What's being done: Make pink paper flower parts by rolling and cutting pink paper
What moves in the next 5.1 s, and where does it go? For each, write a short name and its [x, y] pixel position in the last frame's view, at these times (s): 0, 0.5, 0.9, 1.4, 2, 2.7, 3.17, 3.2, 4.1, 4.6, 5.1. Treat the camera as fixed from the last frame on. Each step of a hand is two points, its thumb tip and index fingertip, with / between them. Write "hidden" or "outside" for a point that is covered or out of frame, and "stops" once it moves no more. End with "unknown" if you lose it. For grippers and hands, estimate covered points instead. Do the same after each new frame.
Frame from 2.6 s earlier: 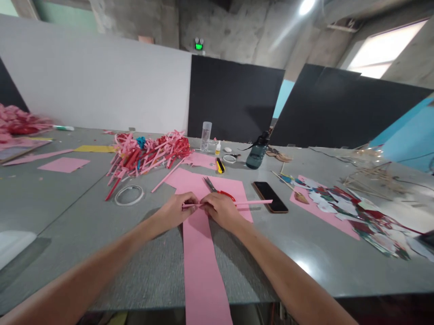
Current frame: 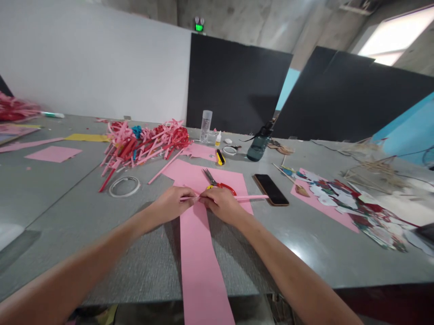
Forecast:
wide pink paper strip: [201, 262] [205, 261] [201, 261] [203, 257] [201, 250] [205, 245] [204, 242] [204, 242] [204, 238] stops
left hand: [195, 199]/[196, 203] [194, 198]/[193, 206] [196, 200]/[195, 205] [195, 199]/[193, 204] [197, 193]/[188, 204] [196, 194]/[184, 203] [196, 196]/[192, 203] [196, 196]/[192, 203] [194, 195]/[190, 203] [196, 196]/[192, 204] [195, 197]/[194, 202]

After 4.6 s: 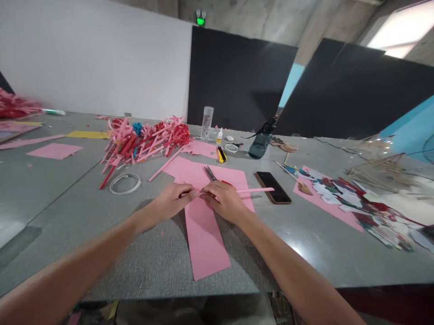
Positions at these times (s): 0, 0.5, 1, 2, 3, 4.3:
wide pink paper strip: [205, 234] [204, 234] [205, 230] [199, 224] stops
left hand: [196, 193]/[192, 202] [195, 195]/[195, 199] [198, 193]/[194, 201] [196, 190]/[195, 190] [198, 189]/[198, 191] [195, 192]/[192, 199]

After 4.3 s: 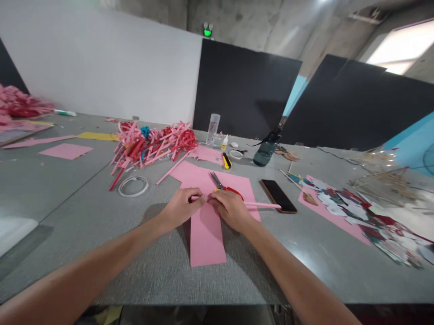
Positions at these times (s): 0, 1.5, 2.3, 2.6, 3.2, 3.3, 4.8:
wide pink paper strip: [206, 233] [206, 234] [206, 233] [207, 231] [207, 227] [208, 226] [207, 220]

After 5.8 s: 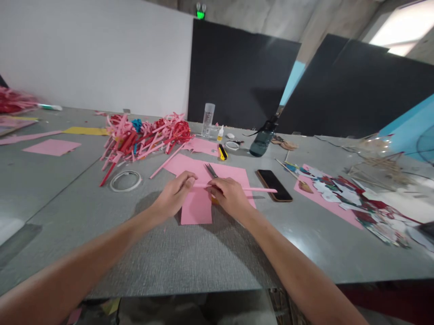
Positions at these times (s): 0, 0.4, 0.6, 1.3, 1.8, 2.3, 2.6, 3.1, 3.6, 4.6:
left hand: [193, 178]/[197, 182] [195, 182]/[196, 181] [195, 182]/[195, 183] [194, 182]/[192, 187] [195, 181]/[191, 190] stops

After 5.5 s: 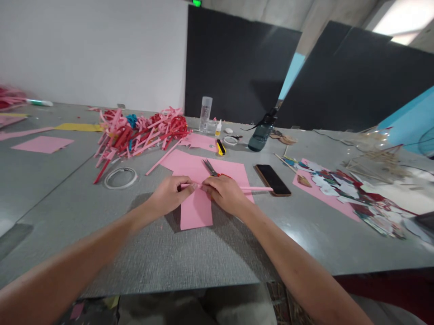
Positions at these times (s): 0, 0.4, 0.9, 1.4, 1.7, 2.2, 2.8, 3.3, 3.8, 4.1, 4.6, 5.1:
wide pink paper strip: [196, 209] [196, 207] [196, 206] [197, 202] [197, 200] [197, 196] [198, 190] [198, 190] [198, 189] [198, 188] [198, 187] [196, 182]
left hand: [195, 186]/[187, 194] [194, 187]/[194, 190] [195, 187]/[193, 192] [196, 186]/[191, 193] [195, 187]/[193, 191] [196, 186]/[193, 193] [194, 187]/[197, 190] [194, 185]/[196, 187] [196, 184]/[197, 184] [196, 182]/[197, 181] [194, 180]/[197, 183] [187, 171]/[189, 175]
right hand: [204, 186]/[202, 189] [203, 187]/[200, 188] [204, 188]/[200, 187] [204, 187]/[201, 187] [205, 189]/[199, 185] [203, 188]/[200, 188] [206, 186]/[201, 187] [204, 185]/[202, 187] [204, 186]/[201, 186] [206, 184]/[202, 184] [204, 188]/[198, 179] [208, 182]/[206, 176]

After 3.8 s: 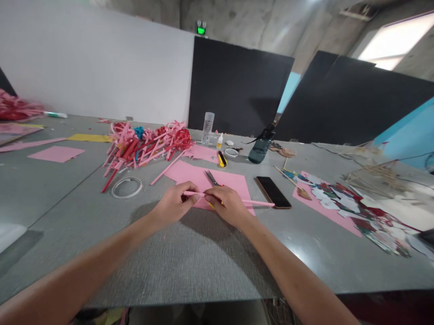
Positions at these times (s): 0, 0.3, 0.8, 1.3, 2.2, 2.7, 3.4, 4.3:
wide pink paper strip: [200, 200] [201, 199] [201, 198] [198, 193] [198, 199] [200, 201] [199, 207] [196, 214]
left hand: [199, 195]/[199, 195] [200, 193]/[200, 192] [198, 192]/[200, 194] [191, 183]/[192, 186] [195, 186]/[188, 199] [198, 198]/[192, 199] [200, 201]/[198, 203] [199, 204]/[196, 209]
right hand: [206, 197]/[203, 197] [208, 195]/[205, 195] [207, 199]/[201, 190] [210, 193]/[208, 187] [208, 197]/[207, 193] [210, 198]/[209, 203] [211, 201]/[206, 202] [209, 204]/[203, 205]

